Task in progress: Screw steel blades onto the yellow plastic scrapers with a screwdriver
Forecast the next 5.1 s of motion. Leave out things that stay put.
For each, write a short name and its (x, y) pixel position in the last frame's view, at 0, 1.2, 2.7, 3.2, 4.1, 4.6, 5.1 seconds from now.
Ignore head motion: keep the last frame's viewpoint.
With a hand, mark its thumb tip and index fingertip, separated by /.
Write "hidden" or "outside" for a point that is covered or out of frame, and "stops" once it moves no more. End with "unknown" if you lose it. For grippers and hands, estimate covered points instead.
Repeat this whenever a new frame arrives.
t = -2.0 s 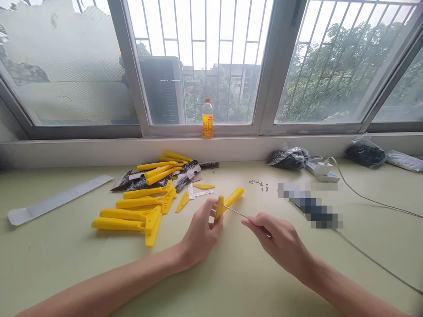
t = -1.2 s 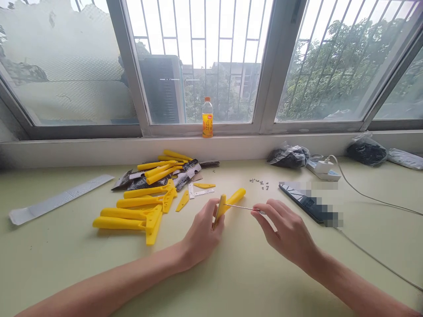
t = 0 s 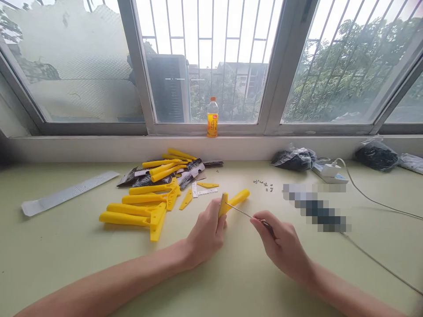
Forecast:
yellow plastic scraper: (231, 203) (231, 202) (233, 200) (236, 201) (240, 214) (239, 214) (237, 212)
thin screwdriver with dark handle: (255, 219) (248, 216) (247, 215) (279, 192) (271, 187) (266, 194) (256, 220)
left hand: (224, 218)/(226, 209) (227, 214)/(226, 206) (227, 215)/(228, 207) (226, 213)/(225, 217) (227, 229)/(231, 225) (228, 229)/(233, 210) (229, 228)/(229, 216)
right hand: (254, 224)/(254, 230) (246, 219)/(253, 232) (244, 207)/(239, 216) (281, 195)/(278, 197) (269, 186)/(266, 191) (269, 194)/(263, 196) (258, 221)/(251, 225)

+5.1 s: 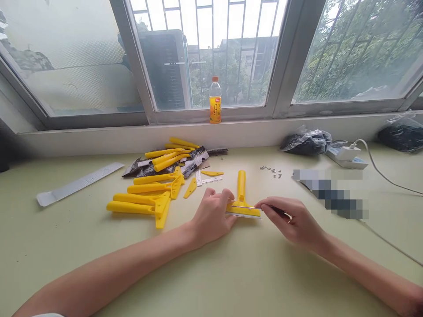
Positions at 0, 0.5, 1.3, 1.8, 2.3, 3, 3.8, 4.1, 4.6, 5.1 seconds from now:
yellow plastic scraper: (242, 199) (240, 198) (240, 197) (240, 196) (240, 195) (232, 180) (233, 188) (243, 198) (255, 213) (248, 212)
thin screwdriver with dark handle: (262, 208) (262, 208) (258, 208) (258, 210) (261, 210) (298, 175) (300, 178) (301, 175) (288, 182) (268, 211)
small metal screw: hidden hidden hidden hidden hidden hidden hidden (280, 172) (258, 178) (235, 217)
left hand: (233, 216)/(233, 203) (234, 214)/(234, 207) (231, 213)/(231, 207) (232, 213)/(231, 209) (233, 212)/(228, 217) (229, 191)/(224, 197) (228, 195)/(221, 202) (228, 198)/(226, 204) (237, 219)/(237, 225) (235, 222)/(239, 227)
right hand: (264, 209)/(256, 212) (261, 210)/(254, 212) (260, 210)/(251, 210) (258, 214)/(252, 215) (260, 212)/(253, 214) (299, 175)/(296, 179) (298, 175)/(298, 182) (300, 174)/(300, 179) (288, 179)/(284, 184) (269, 208)/(266, 216)

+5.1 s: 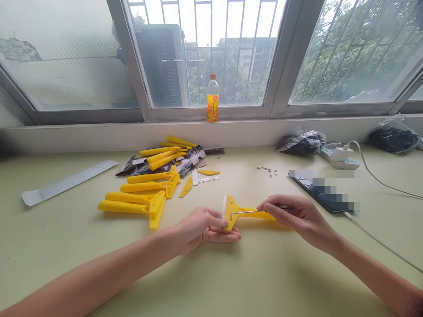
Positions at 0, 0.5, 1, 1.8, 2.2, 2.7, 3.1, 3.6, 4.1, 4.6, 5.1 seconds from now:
yellow plastic scraper: (245, 212) (245, 212) (245, 213) (249, 213) (252, 214) (244, 200) stops
thin screwdriver with dark handle: (264, 210) (264, 213) (265, 215) (271, 225) (272, 241) (263, 225) (260, 223) (261, 223) (259, 222) (257, 224) (254, 222)
small metal screw: (231, 217) (231, 219) (231, 221) (232, 223) hidden hidden hidden hidden (228, 208) (226, 210) (224, 209)
left hand: (231, 222)/(235, 226) (231, 223)/(235, 227) (232, 224)/(234, 228) (236, 223)/(237, 225) (237, 222)/(236, 225) (232, 210)/(232, 212) (230, 209)/(232, 211) (227, 209)/(231, 210) (226, 209)/(231, 210) (228, 209)/(231, 209) (230, 208)/(232, 209)
right hand: (265, 208)/(262, 215) (265, 211)/(261, 219) (265, 212)/(262, 221) (267, 224)/(268, 234) (271, 235)/(271, 246) (267, 230)/(260, 230) (261, 227)/(257, 230) (265, 226)/(258, 226) (262, 226)/(255, 221) (261, 230)/(253, 224) (258, 226)/(251, 221)

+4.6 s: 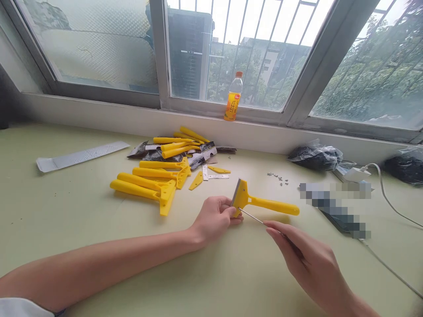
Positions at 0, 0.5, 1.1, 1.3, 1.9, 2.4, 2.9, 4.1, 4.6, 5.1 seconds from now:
thin screwdriver with dark handle: (271, 228) (268, 225) (259, 221) (259, 218) (262, 215) (258, 215) (268, 213) (274, 227) (265, 226) (261, 221)
small metal screw: (239, 209) (237, 207) (237, 206) (239, 204) (243, 206) (237, 202) (256, 219) (251, 221) hidden hidden
right hand: (275, 235)/(268, 227) (271, 230)/(264, 224) (268, 231)/(255, 216) (271, 228)/(255, 213) (280, 223)/(261, 210) (266, 222)/(253, 208) (269, 220)/(262, 217) (278, 225)/(273, 233) (261, 226)/(263, 234) (257, 224)/(277, 237)

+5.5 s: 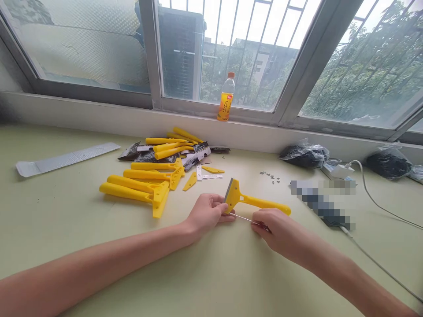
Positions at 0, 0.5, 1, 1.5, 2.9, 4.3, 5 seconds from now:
yellow plastic scraper: (249, 200) (249, 200) (243, 198) (239, 195) (230, 178) (235, 179) (232, 177)
thin screwdriver with dark handle: (255, 223) (263, 218) (262, 205) (238, 202) stops
left hand: (232, 205)/(234, 206) (232, 205)/(234, 207) (231, 205)/(235, 207) (236, 204)/(235, 210) (218, 185)/(221, 186) (224, 191)/(226, 188) (222, 189)/(221, 186)
right hand: (257, 224)/(270, 236) (258, 221)/(269, 234) (247, 209)/(246, 215) (233, 204)/(234, 210) (236, 203)/(237, 217) (241, 204)/(241, 213) (238, 203)/(240, 208)

